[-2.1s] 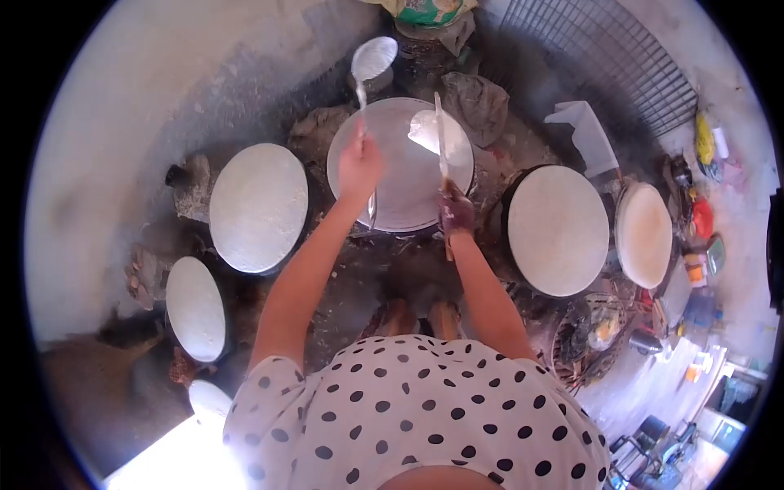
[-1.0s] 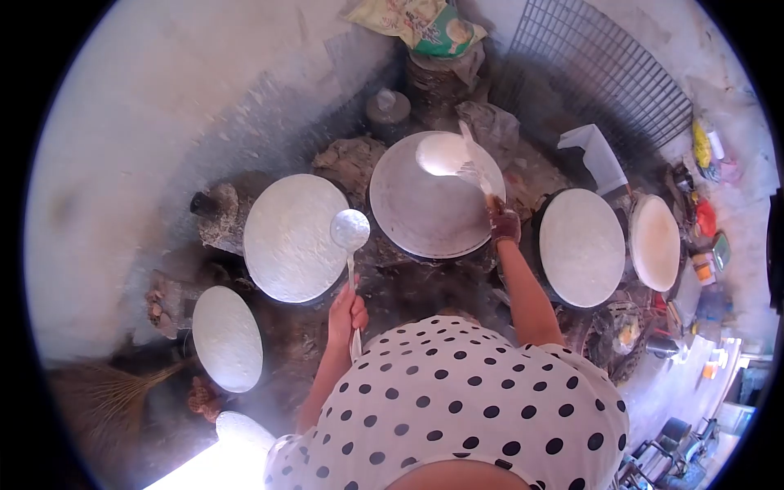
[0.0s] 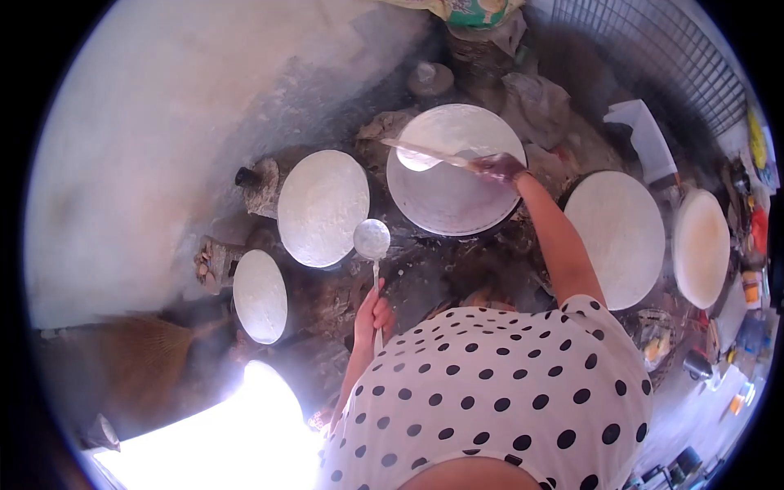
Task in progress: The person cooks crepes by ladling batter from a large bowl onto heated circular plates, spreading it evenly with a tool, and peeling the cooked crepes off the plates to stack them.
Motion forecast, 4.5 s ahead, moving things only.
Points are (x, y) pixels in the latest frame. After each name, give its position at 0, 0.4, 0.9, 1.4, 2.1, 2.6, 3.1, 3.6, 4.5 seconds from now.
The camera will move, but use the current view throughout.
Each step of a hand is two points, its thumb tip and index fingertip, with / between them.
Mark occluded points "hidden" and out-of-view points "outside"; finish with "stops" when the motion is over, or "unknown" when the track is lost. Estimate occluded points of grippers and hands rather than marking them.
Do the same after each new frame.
metal ladle: (376, 269) (379, 278) (382, 277) (391, 297) (373, 322) (346, 354) (343, 351) (367, 328) (392, 309)
long wooden spreader stick: (443, 157) (440, 166) (455, 144) (450, 162) (509, 189) (450, 230) (485, 232) (510, 217) (482, 196)
left hand: (373, 294)/(383, 283) (379, 300)/(387, 289) (383, 299)/(391, 287) (392, 320)/(398, 308) (375, 344)/(381, 335) (347, 372)/(354, 365) (345, 370)/(351, 360) (365, 348)/(373, 339) (387, 332)/(397, 319)
right hand: (479, 167)/(476, 160) (480, 177)/(474, 166) (492, 163)/(487, 149) (491, 166)/(486, 153) (521, 220)/(517, 201) (437, 244)/(445, 247) (476, 259)/(482, 263) (516, 242)/(514, 251) (488, 224)/(489, 211)

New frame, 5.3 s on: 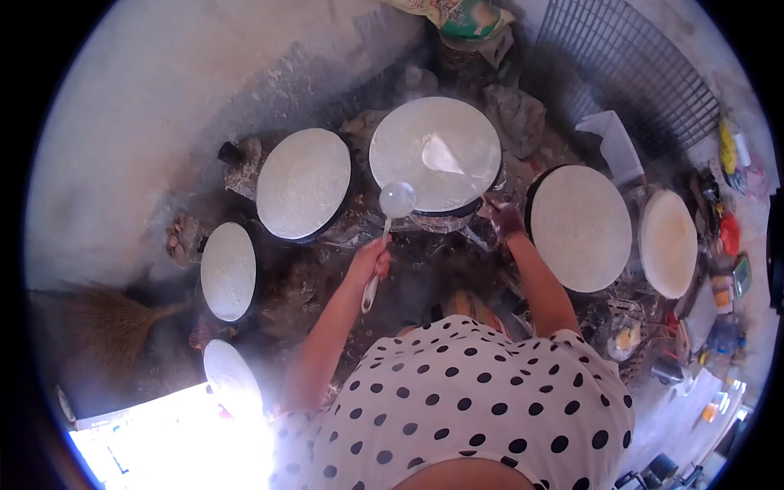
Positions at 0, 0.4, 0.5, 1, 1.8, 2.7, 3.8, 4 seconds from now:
metal ladle: (387, 228) (410, 188) (409, 195) (335, 253) (250, 383) (284, 448) (321, 464) (336, 452)
long wooden spreader stick: (472, 181) (452, 199) (443, 204) (491, 196) (328, 239) (249, 222) (250, 364) (236, 381)
left hand: (382, 239)/(391, 237) (414, 196)/(421, 196) (408, 196)/(416, 194) (330, 276)/(344, 265) (263, 396)/(264, 383) (287, 452)/(288, 446) (328, 468)/(326, 462) (340, 454)/(339, 449)
right hand: (487, 206)/(491, 203) (467, 236)/(467, 224) (459, 231)/(456, 222) (481, 242)/(486, 237) (333, 258)/(347, 250) (255, 241)/(268, 233) (258, 377)/(265, 373) (257, 397)/(255, 391)

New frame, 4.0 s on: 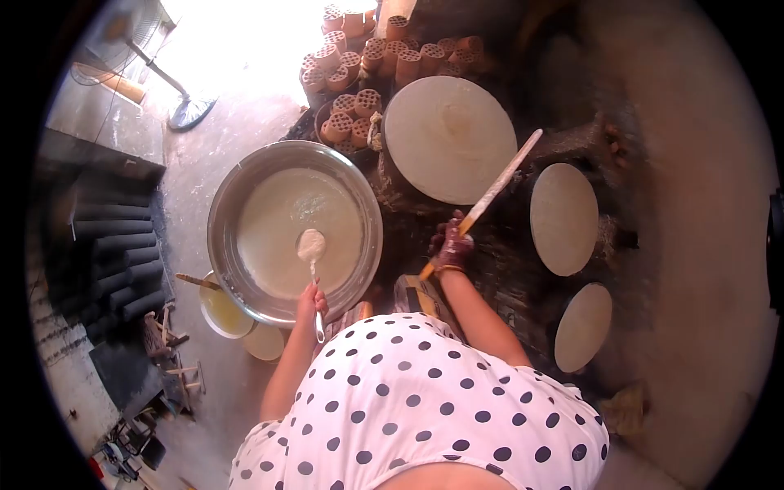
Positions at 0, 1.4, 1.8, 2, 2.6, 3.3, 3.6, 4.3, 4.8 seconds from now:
metal ladle: (314, 272) hidden (365, 270) stops
long wooden spreader stick: (486, 198) (550, 210) (544, 200) (552, 192) (547, 126) (554, 146) (554, 149) (544, 386) (453, 487)
thin round crepe: (450, 138) (450, 138) (450, 138) (450, 138) (452, 141) (483, 136) (512, 140) (559, 384) (558, 429)
left hand: (314, 283)/(320, 279) (426, 186)/(422, 166) (407, 108)/(406, 95) (438, 99)/(436, 86) (470, 86)/(471, 78) (495, 92)/(494, 86) (518, 101)/(517, 93) (598, 349)/(607, 349) (569, 431)/(570, 432)
right hand: (452, 222)/(457, 215) (561, 256)/(567, 241) (564, 245)/(569, 229) (574, 226)/(575, 210) (574, 163)/(575, 147) (570, 192)/(574, 178) (565, 195)/(570, 182) (529, 380)/(527, 377) (448, 469)/(444, 466)

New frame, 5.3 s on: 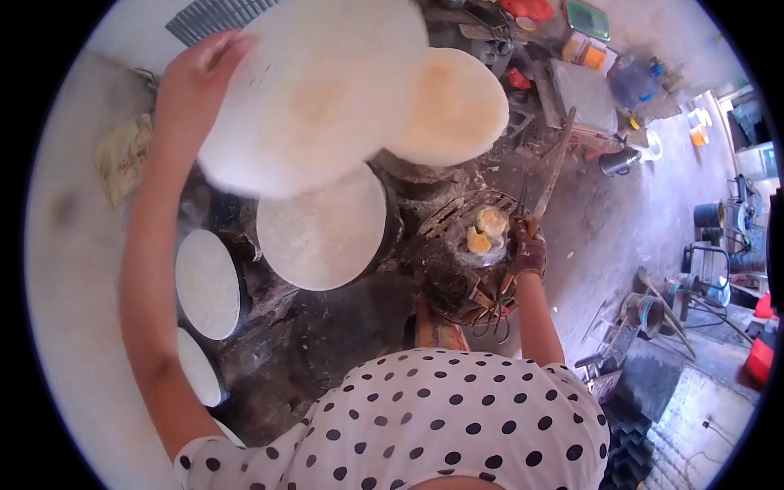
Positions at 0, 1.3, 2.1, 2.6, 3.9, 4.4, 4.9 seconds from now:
long wooden spreader stick: (549, 186) (260, 281) (272, 483) outside outside outside outside
thin round crepe: (312, 96) (447, 121) stops
dark greasing cloth: (448, 279) (448, 279) (344, 289) (280, 477) outside (249, 485) (299, 474)
left hand: (249, 52)/(246, 45) (355, 346)/(364, 355) (308, 480)/(316, 478) outside outside outside outside
right hand: (516, 227)/(517, 226) (465, 287)/(472, 267) (328, 331)/(334, 304) (284, 483)/(272, 486) outside outside (306, 481)/(298, 484)

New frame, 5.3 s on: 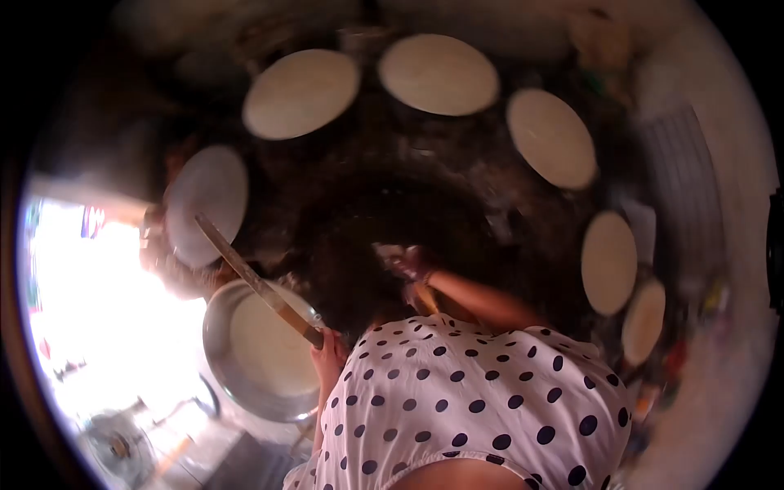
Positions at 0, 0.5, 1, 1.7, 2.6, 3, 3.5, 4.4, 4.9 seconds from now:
metal ladle: hidden hidden hidden (302, 330) (294, 335) (169, 433) (217, 403) (188, 179) (173, 182)
long wooden spreader stick: (260, 285) (456, 245) (469, 259) (298, 313) (286, 326) (180, 386) (215, 363) (209, 147) (215, 157)
dark greasing cloth: (392, 257) (552, 368) hidden hidden hidden hidden hidden hidden hidden
left hand: (327, 328)/(336, 337) (459, 330)/(454, 334) (482, 339)/(480, 352) (291, 336)/(293, 334) (285, 346)/(287, 339) (180, 451)/(173, 438) (214, 417)/(210, 405) (181, 178)/(182, 178) (169, 184)/(167, 180)
right hand: (388, 260)/(387, 255) (562, 375)/(560, 379) (540, 311)/(530, 302) (328, 320)/(330, 311) (302, 316)/(293, 316) (210, 375)/(197, 370) (253, 332)/(231, 333) (250, 141)/(236, 132) (236, 173)/(237, 161)

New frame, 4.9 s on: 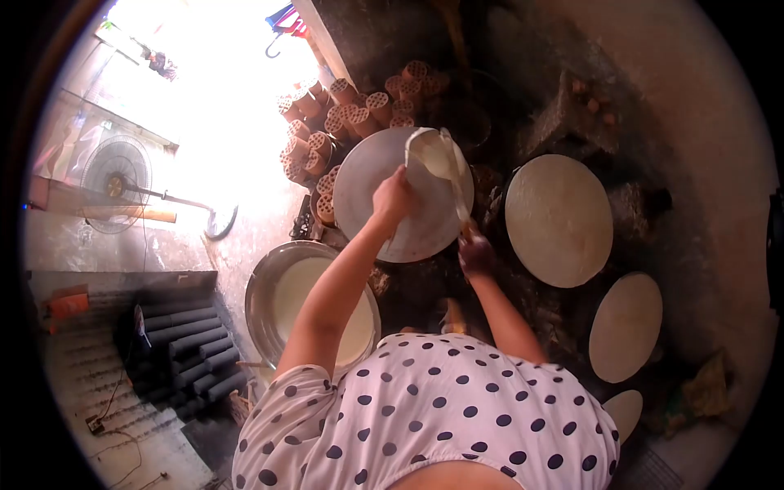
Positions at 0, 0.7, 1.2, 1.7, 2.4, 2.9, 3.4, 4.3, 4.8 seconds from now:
metal ladle: (407, 165) (305, 281) (314, 308) (319, 309) (315, 313) (308, 336) (319, 348) (328, 358) (317, 359)
long wooden spreader stick: (459, 196) (449, 196) (427, 181) (412, 179) (419, 177) (400, 196) (409, 163) (415, 218) (374, 251)
left hand: (406, 180)/(406, 166) (312, 307)/(312, 289) (318, 329)/(322, 315) (323, 328)/(327, 314) (320, 333)/(324, 320) (310, 351)/(312, 336) (320, 352)/(324, 348) (327, 362)/(330, 357) (318, 367)/(322, 360)
right hand: (461, 236)/(470, 224) (453, 232)/(461, 219) (435, 213)/(440, 202) (434, 202)/(438, 195) (443, 199)/(441, 188) (438, 205)/(433, 191) (439, 178)/(438, 168) (455, 217)/(440, 206) (379, 274)/(376, 277)

